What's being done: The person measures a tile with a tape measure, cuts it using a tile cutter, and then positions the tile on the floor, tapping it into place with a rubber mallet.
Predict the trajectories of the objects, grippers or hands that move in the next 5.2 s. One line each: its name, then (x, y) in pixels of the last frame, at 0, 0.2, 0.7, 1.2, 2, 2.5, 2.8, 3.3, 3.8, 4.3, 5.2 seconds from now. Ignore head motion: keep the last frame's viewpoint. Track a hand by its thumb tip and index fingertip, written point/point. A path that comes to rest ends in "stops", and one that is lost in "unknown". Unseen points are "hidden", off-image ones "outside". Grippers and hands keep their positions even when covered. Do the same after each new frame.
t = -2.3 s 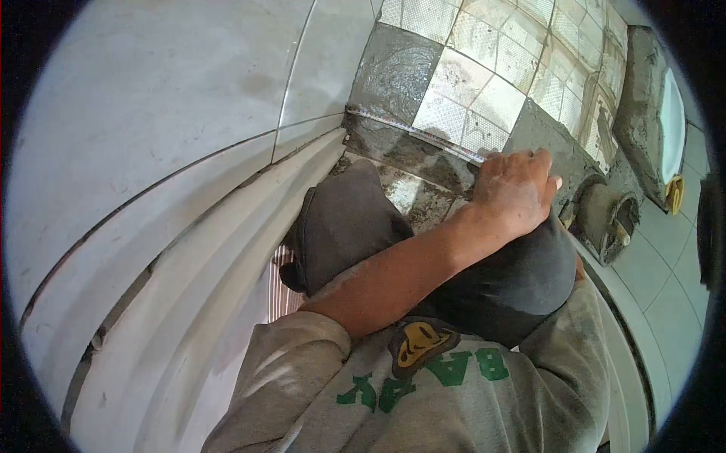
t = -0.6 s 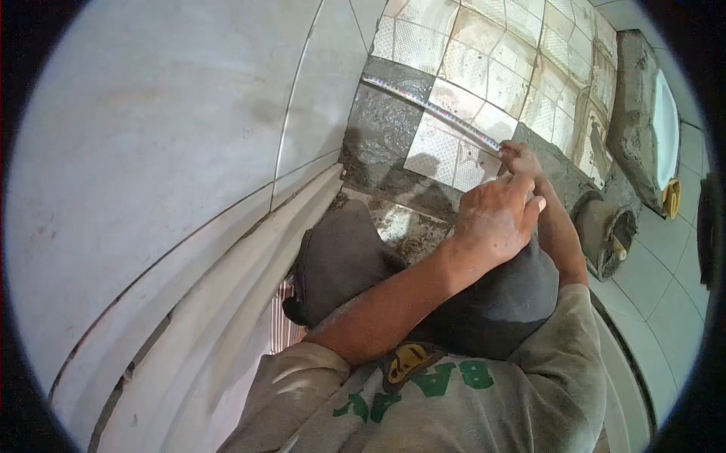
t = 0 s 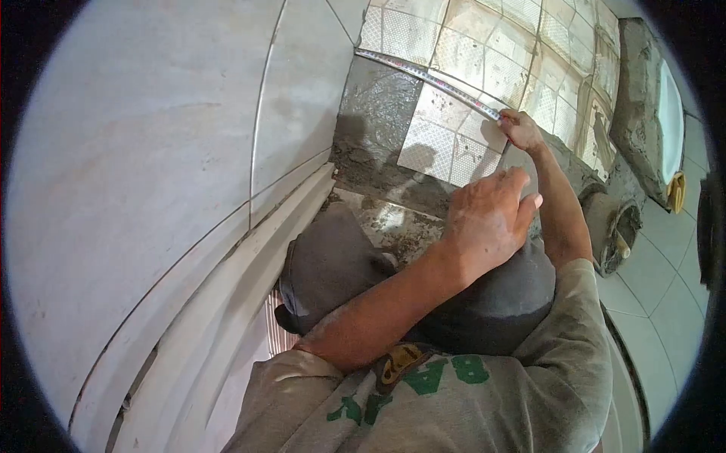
red tape measure: (492, 114) (495, 109) (496, 105) (495, 104) (550, 236) (530, 430) outside outside outside outside outside
left hand: (535, 200)/(522, 184) (535, 200)/(523, 184) (533, 196)/(521, 180) (533, 194)/(521, 178) (527, 220)/(512, 228) (529, 440)/(517, 393) (343, 418)/(333, 399) outside outside outside outside
right hand: (500, 122)/(501, 117) (502, 118)/(502, 110) (503, 113)/(504, 107) (503, 113)/(505, 107) (548, 226)/(545, 222) (543, 413)/(541, 406) outside/(487, 445) outside outside outside (302, 432)/(296, 425)

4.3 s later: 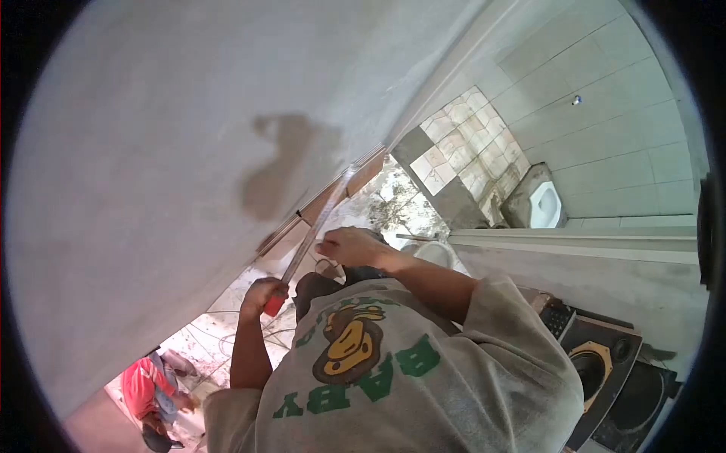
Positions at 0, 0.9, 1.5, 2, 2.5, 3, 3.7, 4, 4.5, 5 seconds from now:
red tape measure: (275, 302) (372, 323) (357, 319) (353, 330) (309, 400) (235, 430) (151, 431) (118, 415) (82, 372) (61, 343)
square beige patterned tile: (286, 239) (286, 239) (285, 247) (289, 250) (247, 326) (198, 360) (133, 367) (105, 338) (79, 300) (58, 293)
left hand: (284, 290)/(287, 289) (355, 325)/(361, 320) (344, 321)/(349, 316) (341, 331)/(346, 326) (291, 404)/(295, 397) (223, 431)/(225, 425) (142, 427)/(143, 424) (110, 410)/(113, 408) (77, 368)/(78, 366) (58, 341)/(58, 339)
right hand: (321, 247)/(332, 249) (299, 245)/(296, 239) (291, 253)/(276, 245) (289, 256)/(289, 249) (233, 344)/(232, 334) (183, 378)/(184, 372) (120, 379)/(122, 376) (94, 349)/(96, 346) (66, 308)/(69, 306) (47, 297)/(49, 296)

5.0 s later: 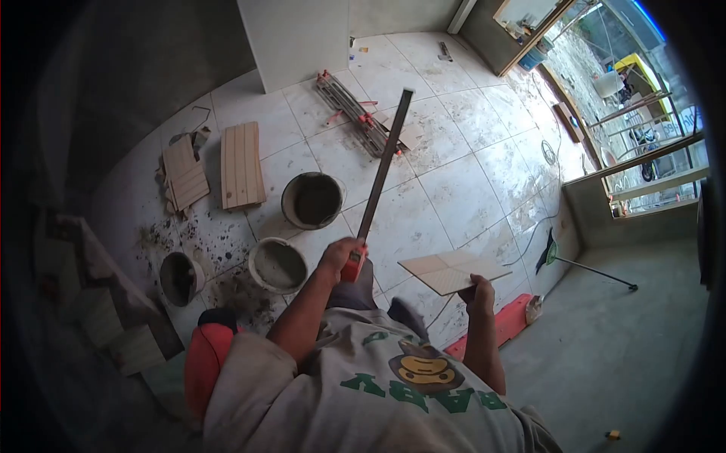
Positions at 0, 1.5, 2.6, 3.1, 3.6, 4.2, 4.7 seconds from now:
red tape measure: (353, 266) (344, 145) (259, 120) (310, 141) (309, 135) (287, 166) (282, 135)
square beige patterned tile: (453, 271) (410, 78) (313, 51) (262, 70) (263, 85) (269, 82) (277, 89)
left hand: (361, 240)/(364, 247) (323, 132)/(328, 136) (237, 115)/(244, 115) (283, 150)/(287, 148) (283, 143)/(287, 141) (260, 169)/(266, 168) (257, 136)/(263, 135)
right hand: (474, 275)/(469, 273) (424, 69)/(420, 76) (320, 37)/(320, 40) (264, 56)/(264, 59) (263, 69)/(260, 74) (274, 68)/(270, 71) (279, 77)/(279, 80)

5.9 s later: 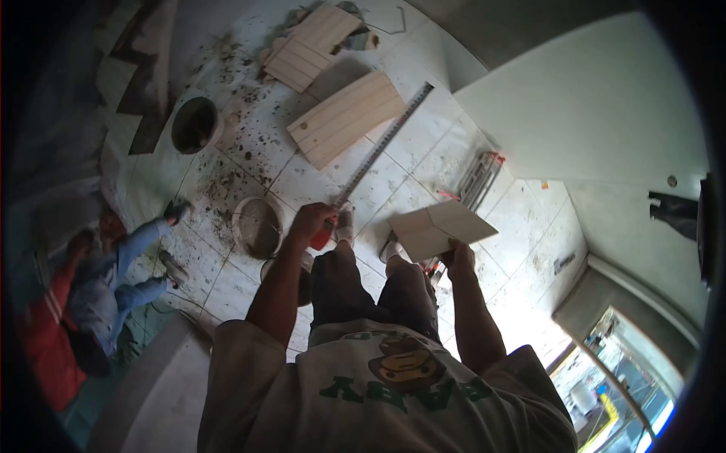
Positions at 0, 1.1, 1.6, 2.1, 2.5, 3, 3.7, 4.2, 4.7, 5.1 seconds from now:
red tape measure: (322, 236) (382, 161) (376, 158) (373, 156) (379, 151) (379, 147) (369, 151) stops
square beige patterned tile: (439, 229) (419, 177) (409, 177) (408, 177) (416, 174) (419, 178) (410, 175) stops
left hand: (335, 210)/(334, 218) (394, 159)/(388, 161) (388, 161)/(384, 161) (384, 158)/(381, 158) (392, 152)/(387, 154) (391, 145)/(387, 147) (380, 150)/(376, 152) stops
right hand: (452, 238)/(447, 237) (420, 193)/(415, 190) (408, 194)/(400, 196) (407, 193)/(399, 195) (418, 189)/(413, 189) (440, 181)/(439, 180) (417, 159)/(416, 154) (416, 157)/(418, 155) (424, 164)/(428, 160) (444, 174)/(447, 173)

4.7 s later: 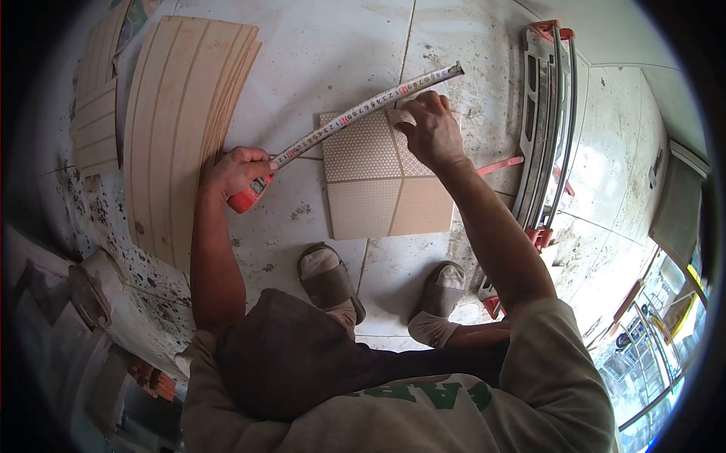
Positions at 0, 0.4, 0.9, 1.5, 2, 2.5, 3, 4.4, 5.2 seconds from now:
red tape measure: (250, 194) (248, 196) (250, 198) (254, 198) (253, 200) (252, 197) (281, 195) (265, 182) (284, 133)
left hand: (273, 166)/(269, 174) (275, 168)/(270, 176) (275, 170)/(272, 178) (278, 172)/(273, 180) (279, 174)/(274, 182) (277, 171)/(273, 178) (308, 168)/(306, 176) (306, 164)/(296, 168) (319, 115)/(314, 113)
right hand: (404, 125)/(407, 109) (468, 124)/(474, 118) (415, 152)/(426, 108) (411, 156)/(422, 112) (411, 154)/(423, 114) (472, 139)/(474, 131) (467, 147)/(473, 139) (463, 147)/(467, 129) (437, 131)/(433, 115)

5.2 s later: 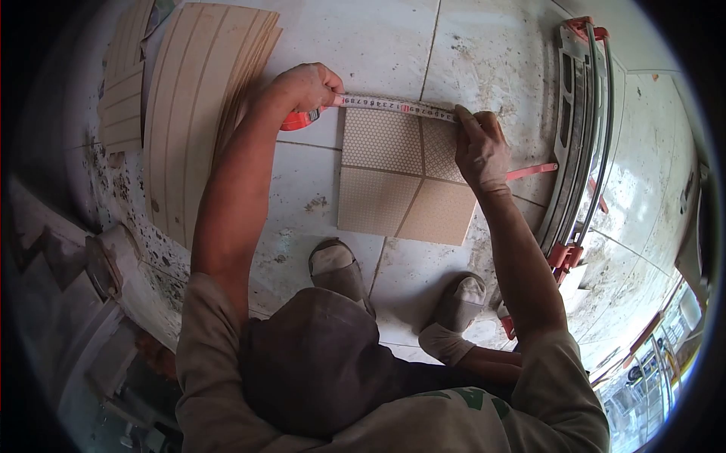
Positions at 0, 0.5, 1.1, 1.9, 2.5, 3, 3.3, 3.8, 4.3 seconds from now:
red tape measure: (299, 119) (289, 191) (299, 243) (300, 249) (303, 253) (346, 231) (347, 232) (315, 261) (315, 261)
left hand: (339, 102)/(334, 101) (325, 171)/(322, 171) (329, 221)/(326, 218) (330, 227)/(325, 223) stops
right hand: (464, 127)/(460, 109) (448, 194)/(446, 178) (434, 242)/(435, 238) (424, 249)/(425, 246) stops

